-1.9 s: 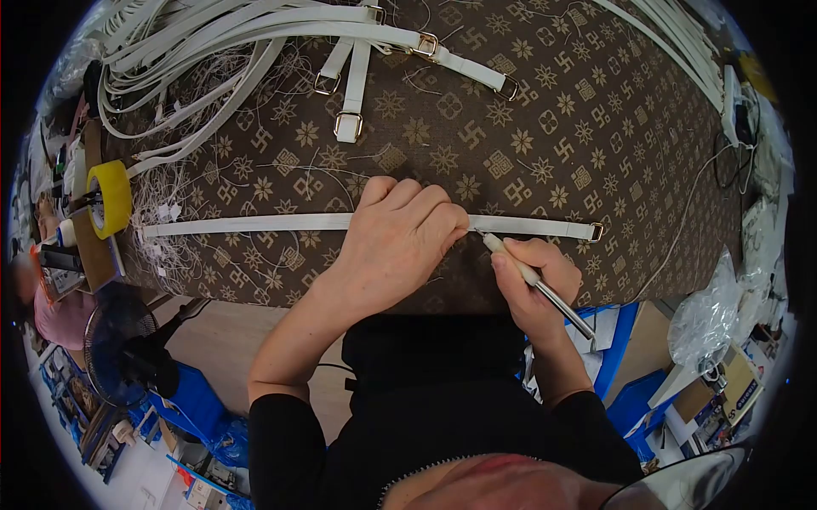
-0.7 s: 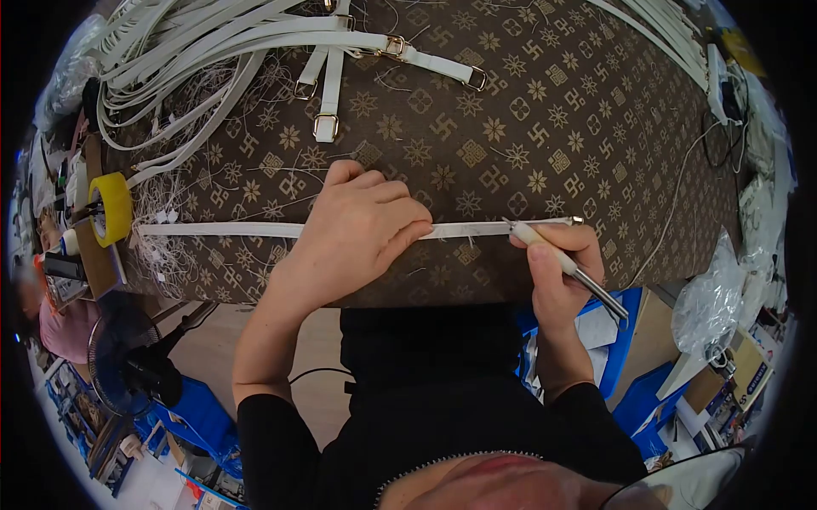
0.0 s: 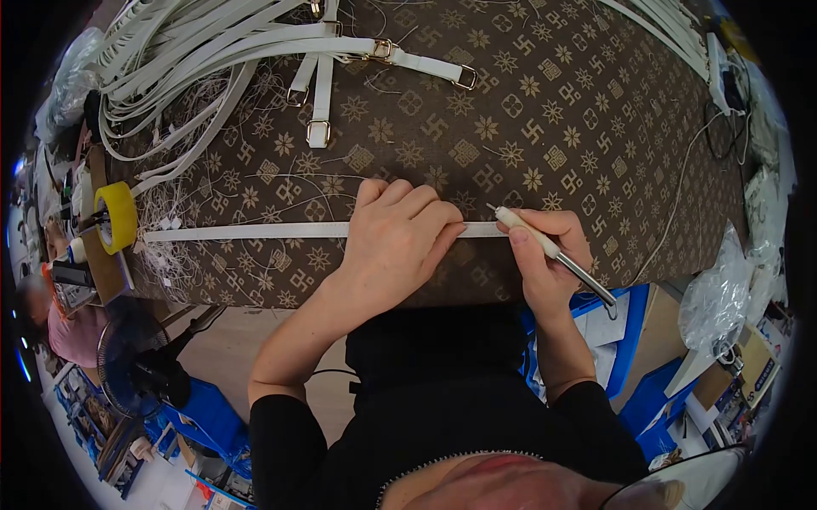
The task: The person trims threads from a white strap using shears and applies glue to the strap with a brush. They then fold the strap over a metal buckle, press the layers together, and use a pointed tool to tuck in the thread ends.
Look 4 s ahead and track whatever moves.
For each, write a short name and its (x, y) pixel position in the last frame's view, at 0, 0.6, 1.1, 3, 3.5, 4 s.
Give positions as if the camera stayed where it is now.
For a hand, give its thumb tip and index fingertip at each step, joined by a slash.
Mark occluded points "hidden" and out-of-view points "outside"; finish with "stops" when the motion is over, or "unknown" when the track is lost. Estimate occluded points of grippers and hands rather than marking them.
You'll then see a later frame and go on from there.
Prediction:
pointed tool with white and metal handle: (554, 251) (544, 259) (544, 259) (529, 257) hidden hidden
left hand: (454, 227)/(453, 220) (438, 231)/(449, 209) (446, 229)/(446, 223) (446, 223)/(441, 217) stops
right hand: (510, 230)/(521, 215) (495, 241)/(508, 232) (498, 238)/(511, 230) (482, 239)/(497, 232) unknown

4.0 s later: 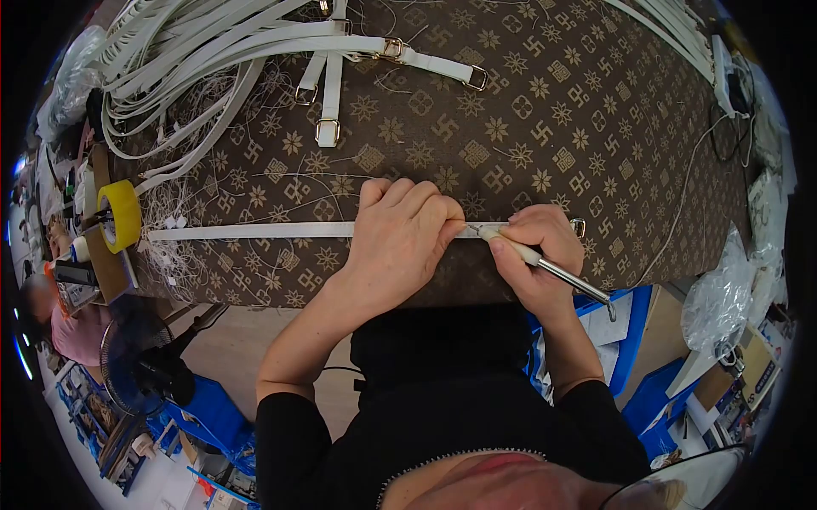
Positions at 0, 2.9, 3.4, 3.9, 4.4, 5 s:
white strap with metal buckles: (337, 229) (331, 230) (315, 229) (325, 229) stops
pointed tool with white and metal handle: hidden (529, 258) (538, 258) (538, 257) (511, 262) (514, 261)
left hand: (456, 223)/(450, 219) (442, 236)/(441, 233) (445, 258)/(425, 222) (431, 231)/(433, 223) stops

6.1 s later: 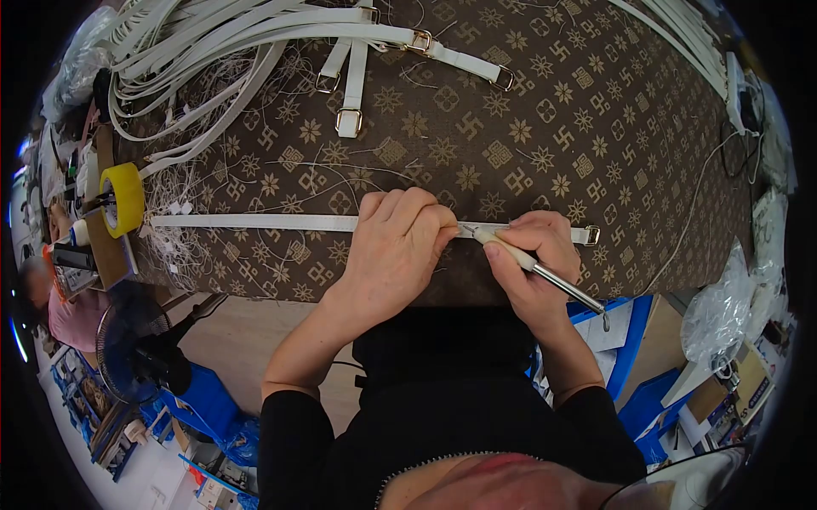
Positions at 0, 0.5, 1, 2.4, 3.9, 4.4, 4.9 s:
white strap with metal buckles: (340, 223) (320, 223) (336, 223) (515, 241) (475, 244) (472, 245) (458, 245)
pointed tool with white and metal handle: (531, 264) (567, 269) (567, 269) (622, 252) (553, 259) (552, 260) (532, 264)
left hand: (448, 230)/(448, 221) (348, 311)/(405, 225) (247, 426)/(360, 363) (450, 262)/(453, 236) (275, 241)/(267, 233) (397, 255)/(399, 245) (391, 263)/(397, 245)
right hand: (487, 247)/(502, 238) (519, 248)/(531, 243) (522, 244)/(531, 239) (616, 238)/(599, 230) (504, 243)/(511, 236) (501, 243)/(509, 234) (483, 246)/(495, 237)

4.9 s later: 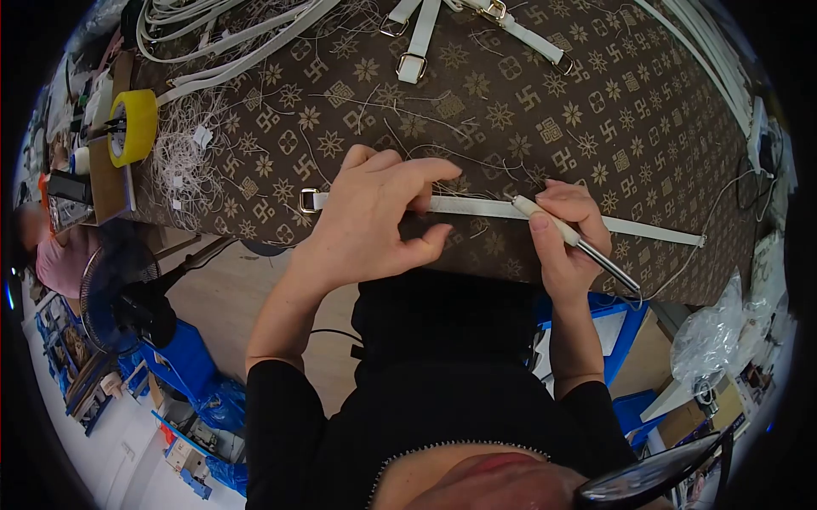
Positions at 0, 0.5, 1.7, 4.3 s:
pointed tool with white and metal handle: (574, 240) (571, 243) hidden (536, 248)

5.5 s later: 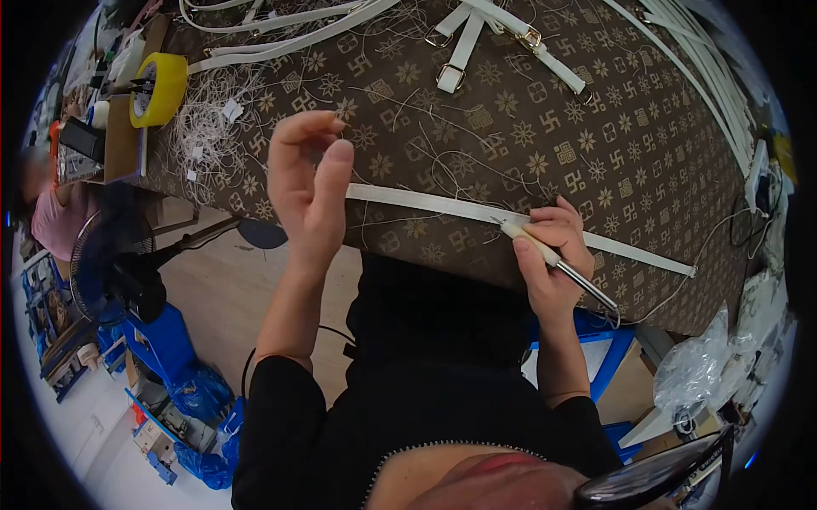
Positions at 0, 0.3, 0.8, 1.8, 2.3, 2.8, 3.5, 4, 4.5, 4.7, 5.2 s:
white strap with metal buckles: (516, 219) (517, 221) (515, 218) (490, 211) stops
pointed tool with white and metal handle: (555, 260) (557, 260) (555, 257) (520, 249) (520, 249) (520, 249) (521, 250) (520, 251) (521, 252) (520, 252) (529, 252)
left hand: (369, 155)/(354, 125) (450, 228)/(471, 169) (433, 212)/(431, 207) (435, 208)/(431, 200) unknown
right hand: (513, 238)/(525, 232) (514, 237)/(526, 231) (508, 238)/(522, 230) (474, 232)/(490, 223) (474, 232)/(486, 223) (472, 234)/(487, 224) (472, 234)/(487, 223) (472, 236)/(487, 224) (472, 236)/(488, 223) (472, 236)/(487, 223) (481, 234)/(497, 222)

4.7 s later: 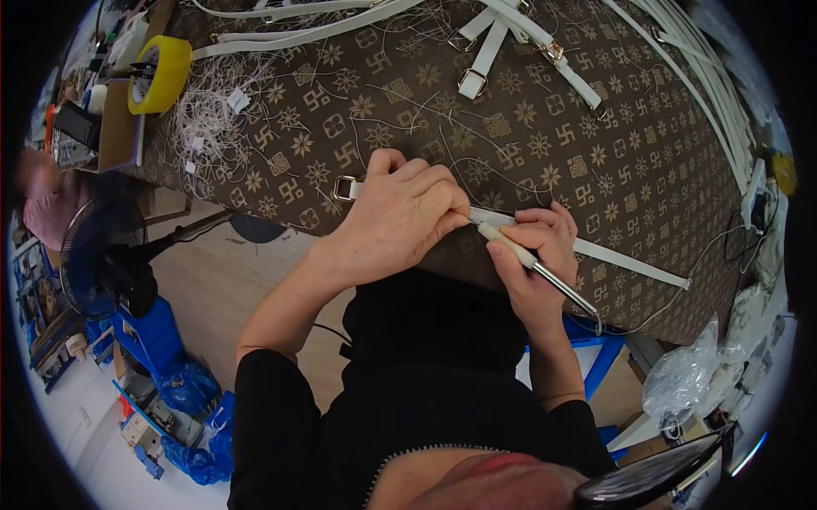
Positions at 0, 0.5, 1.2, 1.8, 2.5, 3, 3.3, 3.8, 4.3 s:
white strap with metal buckles: (506, 222) (508, 222) (518, 220) (536, 226) stops
pointed tool with white and metal handle: (532, 263) (541, 263) (580, 259) (593, 260) (555, 263) stops
left hand: (460, 220)/(456, 211) (399, 161)/(384, 137) (432, 204)/(435, 190) (466, 216)/(473, 211) (474, 213)/(476, 205) unknown
right hand: (485, 245)/(501, 233) (494, 243)/(511, 232) (548, 232)/(551, 219) (558, 235)/(562, 220) (512, 244)/(529, 232) stops

